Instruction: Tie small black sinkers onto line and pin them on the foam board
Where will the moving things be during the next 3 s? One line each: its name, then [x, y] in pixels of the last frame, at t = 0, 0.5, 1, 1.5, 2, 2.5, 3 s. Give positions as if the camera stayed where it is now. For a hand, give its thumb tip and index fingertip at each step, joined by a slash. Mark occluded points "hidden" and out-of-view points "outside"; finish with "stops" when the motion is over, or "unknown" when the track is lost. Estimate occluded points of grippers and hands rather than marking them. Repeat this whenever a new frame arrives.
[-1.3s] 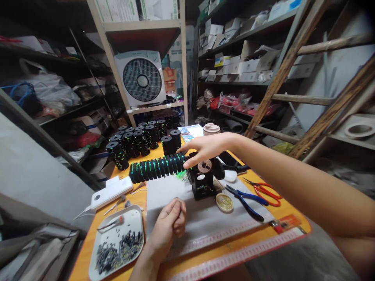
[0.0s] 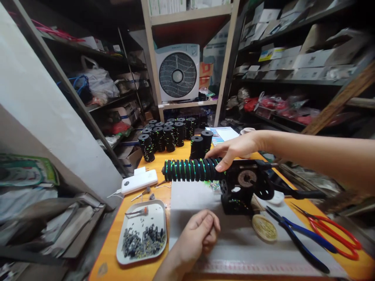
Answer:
left hand: [213, 215]/[216, 229] [213, 217]/[216, 232] [211, 217]/[214, 232] [207, 239]/[213, 258] [202, 244]/[211, 264] [202, 245]/[211, 264] [195, 265]/outside
right hand: [217, 170]/[205, 165] [216, 181]/[200, 172] [203, 177]/[188, 165] [172, 176]/[173, 169] [153, 170]/[157, 165] [160, 173]/[163, 172] [229, 234]/[232, 229]

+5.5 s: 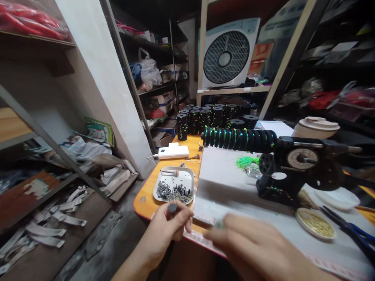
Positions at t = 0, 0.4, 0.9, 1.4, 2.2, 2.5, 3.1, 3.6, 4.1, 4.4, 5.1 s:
gray bundle of line stoppers: [172, 208] [159, 185] [168, 172] [180, 203] [168, 211] [167, 215] [172, 218] [171, 220] [169, 168] [171, 167] [196, 198]
orange bundle of line stoppers: [175, 173] [175, 173] [176, 169] [192, 196] [175, 202] [174, 206] [180, 209] [179, 209] [175, 167] [178, 172] [178, 172]
left hand: [191, 208]/[189, 219] [172, 186]/[174, 191] [176, 171]/[175, 175] [197, 197]/[197, 203] [187, 200]/[185, 206] [186, 205]/[183, 211] [189, 208]/[186, 215] [184, 203]/[180, 211] [172, 170]/[175, 170] [174, 171]/[179, 171] [201, 198]/[196, 196]

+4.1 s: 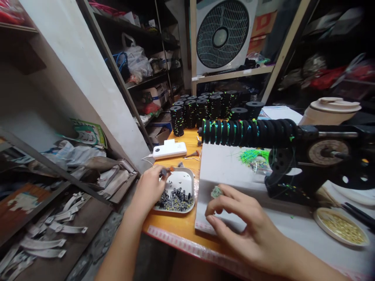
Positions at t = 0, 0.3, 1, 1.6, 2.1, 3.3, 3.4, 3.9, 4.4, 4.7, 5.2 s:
gray bundle of line stoppers: [163, 172] [165, 172] [196, 208] [176, 215] [181, 214] [140, 195] [154, 195] [174, 183] [178, 204] [175, 209] [174, 210]
left hand: [167, 174]/[171, 173] [169, 176]/[175, 175] [202, 209]/[196, 204] [188, 217]/[191, 224] [190, 220]/[193, 231] [144, 194]/[156, 193] [151, 193]/[167, 194] [179, 188]/[180, 193] [197, 201]/[198, 202] [200, 208]/[195, 212] [199, 210]/[195, 218]
right hand: [213, 215]/[212, 222] [210, 209]/[204, 216] [211, 206]/[208, 213] [211, 211]/[202, 214] [213, 213]/[204, 217] [212, 229]/[201, 237] [213, 226]/[203, 234] [210, 219]/[204, 227] [211, 212]/[210, 219] [211, 217]/[214, 224] [212, 218]/[214, 224]

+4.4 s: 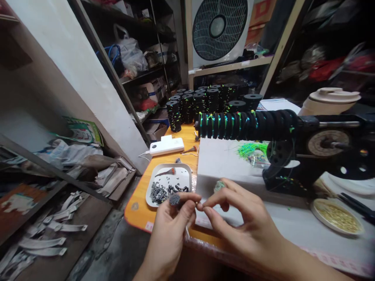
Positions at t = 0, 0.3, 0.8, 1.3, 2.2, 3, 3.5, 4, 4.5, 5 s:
gray bundle of line stoppers: [175, 201] [171, 206] [170, 207] [170, 208] [147, 224] [142, 234] [156, 238] [168, 219] [177, 204] [187, 208]
small black sinker: [196, 205] hidden hidden hidden hidden hidden hidden hidden [207, 152] [207, 152]
left hand: [194, 197]/[195, 198] [197, 204]/[193, 208] [196, 206]/[192, 214] [196, 207]/[192, 215] [169, 217]/[168, 222] [170, 220]/[171, 230] [182, 224]/[183, 227] unknown
right hand: [208, 208]/[207, 215] [209, 212]/[211, 220] [209, 214]/[211, 220] [210, 213]/[210, 221] [185, 242]/[180, 241] [185, 232]/[178, 230] [204, 165]/[187, 161] [197, 233]/[190, 236] [202, 206]/[193, 208] [201, 207]/[196, 213]

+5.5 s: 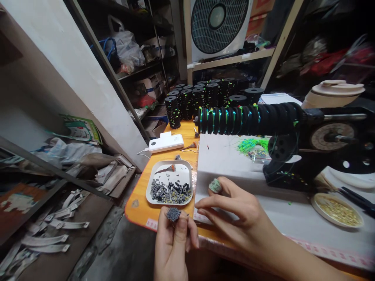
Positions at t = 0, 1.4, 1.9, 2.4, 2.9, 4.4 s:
gray bundle of line stoppers: [173, 214] [154, 168] [163, 174] [183, 218] [161, 224] [170, 171]
orange bundle of line stoppers: [172, 168] [172, 168] [177, 167] [198, 198] [170, 205] [180, 174]
left hand: [183, 213]/[186, 227] [150, 173]/[167, 165] [174, 169]/[177, 173] [200, 200]/[200, 205] [184, 205]/[183, 206] [172, 174]/[176, 167]
right hand: [206, 205]/[196, 210] [207, 216]/[200, 223] [206, 206]/[200, 210] [207, 198]/[204, 201] [207, 204]/[200, 206] [208, 205]/[208, 210]

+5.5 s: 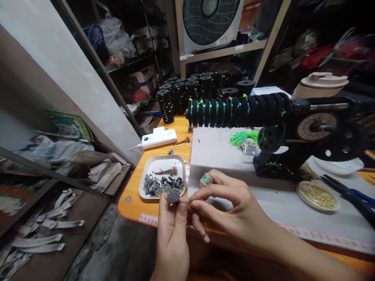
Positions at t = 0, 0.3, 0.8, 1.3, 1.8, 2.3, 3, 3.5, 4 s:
gray bundle of line stoppers: [173, 196] [166, 207] [167, 206] [168, 207] [167, 207] [172, 207] [170, 204] [185, 203] [164, 215]
left hand: [185, 198]/[184, 204] [172, 203]/[176, 217] [173, 201]/[177, 214] [173, 203]/[178, 216] [173, 204]/[178, 216] [178, 205]/[183, 218] [180, 203]/[182, 206] [192, 203]/[190, 201] [170, 207]/[174, 223]
right hand: [197, 197]/[194, 205] [194, 204]/[189, 208] [193, 207]/[188, 209] [194, 205]/[188, 207] [193, 206]/[189, 209] [196, 205]/[189, 209] [198, 202]/[196, 209] [198, 200]/[194, 208] [196, 203]/[188, 208]

